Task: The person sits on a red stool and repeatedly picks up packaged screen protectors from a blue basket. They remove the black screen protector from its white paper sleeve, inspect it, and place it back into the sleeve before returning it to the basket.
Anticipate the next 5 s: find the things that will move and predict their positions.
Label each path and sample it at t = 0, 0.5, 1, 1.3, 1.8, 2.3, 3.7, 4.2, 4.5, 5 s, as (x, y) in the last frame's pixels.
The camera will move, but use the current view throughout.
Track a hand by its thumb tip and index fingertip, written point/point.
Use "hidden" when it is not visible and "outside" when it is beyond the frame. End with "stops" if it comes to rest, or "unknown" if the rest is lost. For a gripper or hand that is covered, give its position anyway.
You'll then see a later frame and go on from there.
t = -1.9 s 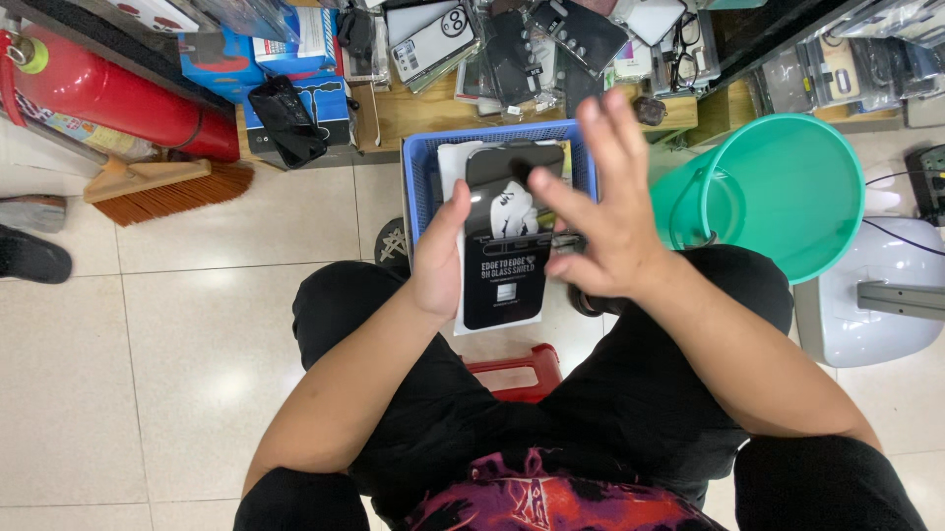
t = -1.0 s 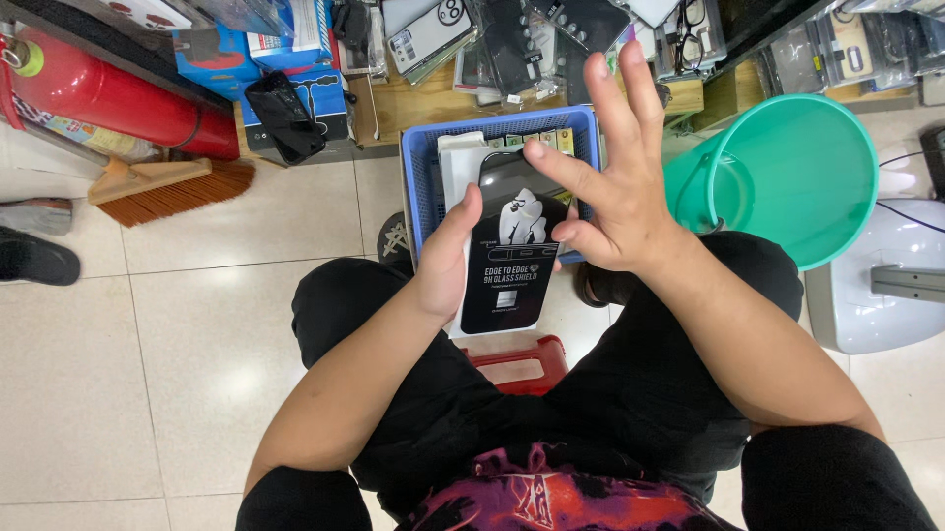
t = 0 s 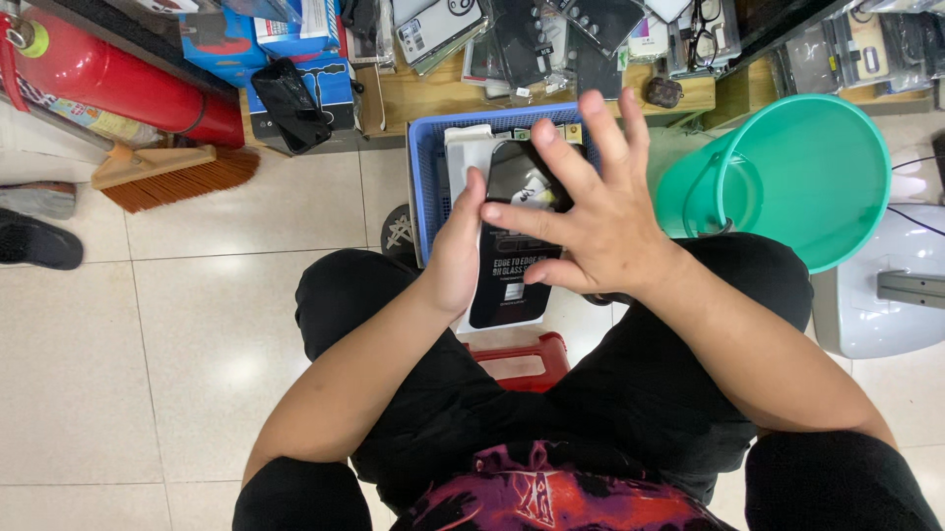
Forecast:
black glass screen protector: (517, 243) (535, 245) (496, 215) (533, 244) (523, 231) (516, 222) (403, 148) (429, 161) (413, 161) (415, 164)
white paper sleeve: (470, 317) (469, 319) (456, 304) (472, 325) (471, 296) (467, 260) (428, 262) (446, 273) stops
left hand: (476, 167)/(544, 147) (502, 188)/(575, 202) (441, 152)/(522, 143) (492, 190)/(565, 161) (476, 190)/(558, 171) (463, 158)/(552, 164) (321, 117)/(401, 69) (329, 123)/(372, 65) (315, 121)/(413, 84) (321, 122)/(367, 65)
right hand: (535, 286)/(485, 211) (585, 231)/(560, 122) (507, 312)/(452, 245) (548, 268)/(508, 175) (586, 223)/(559, 124) (589, 217)/(570, 102) (554, 320)/(490, 235) (541, 327)/(476, 256) (563, 303)/(506, 214) (561, 317)/(504, 225)

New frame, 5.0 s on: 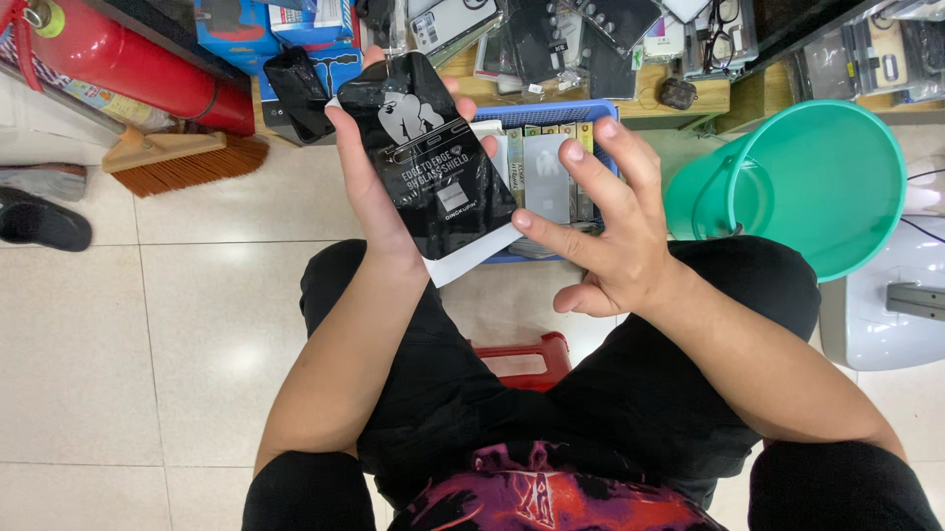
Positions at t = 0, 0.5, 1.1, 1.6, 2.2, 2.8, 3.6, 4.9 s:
black glass screen protector: (427, 155) (452, 160) (539, 211) (556, 219) (590, 201) (645, 194) (631, 195) (633, 186)
white paper sleeve: (458, 263) (444, 231) (510, 247) (532, 202) (510, 175) (505, 188) (521, 184) (523, 195)
left hand: (335, 109)/(383, 53) (380, 110)/(401, 55) (523, 183)/(549, 109) (581, 237)/(571, 131) (539, 179)/(515, 90) (505, 157)/(510, 89) (519, 163)/(524, 102) (521, 161)/(544, 157)
right hand: (569, 314)/(514, 219) (543, 350)/(478, 270) (592, 283)/(518, 212) (621, 235)/(563, 151) (657, 134)/(599, 75) (751, 106)/(661, 50) (721, 94)/(630, 61) (724, 96)/(633, 59)

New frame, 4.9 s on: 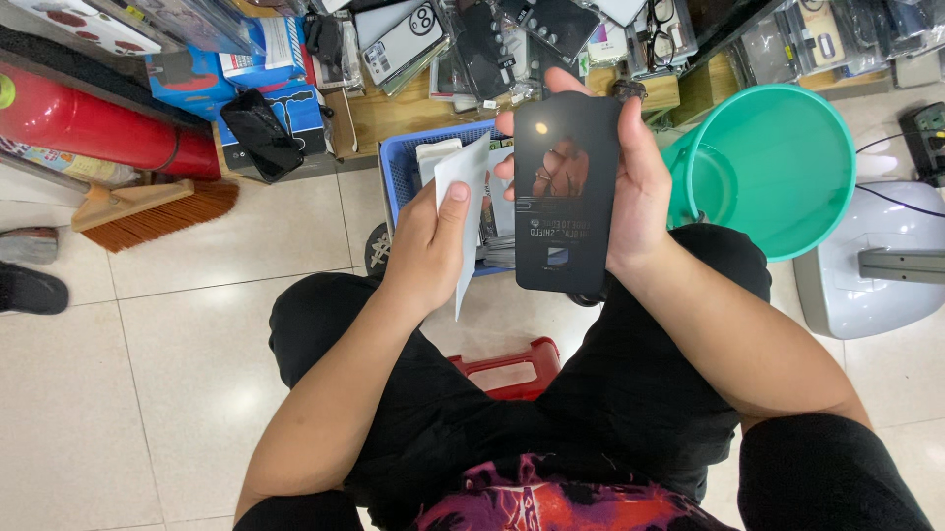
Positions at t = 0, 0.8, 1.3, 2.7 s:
black glass screen protector: (565, 195) (562, 203) (539, 191) (449, 200)
white paper sleeve: (467, 214) (469, 217) (478, 229) (455, 311)
left hand: (455, 183)/(485, 174) (456, 186)/(482, 186) (471, 195)/(492, 186) (387, 182)/(499, 156)
right hand: (633, 102)/(548, 76) (628, 132)/(546, 93) (549, 162)/(544, 80) (544, 175)/(507, 138)

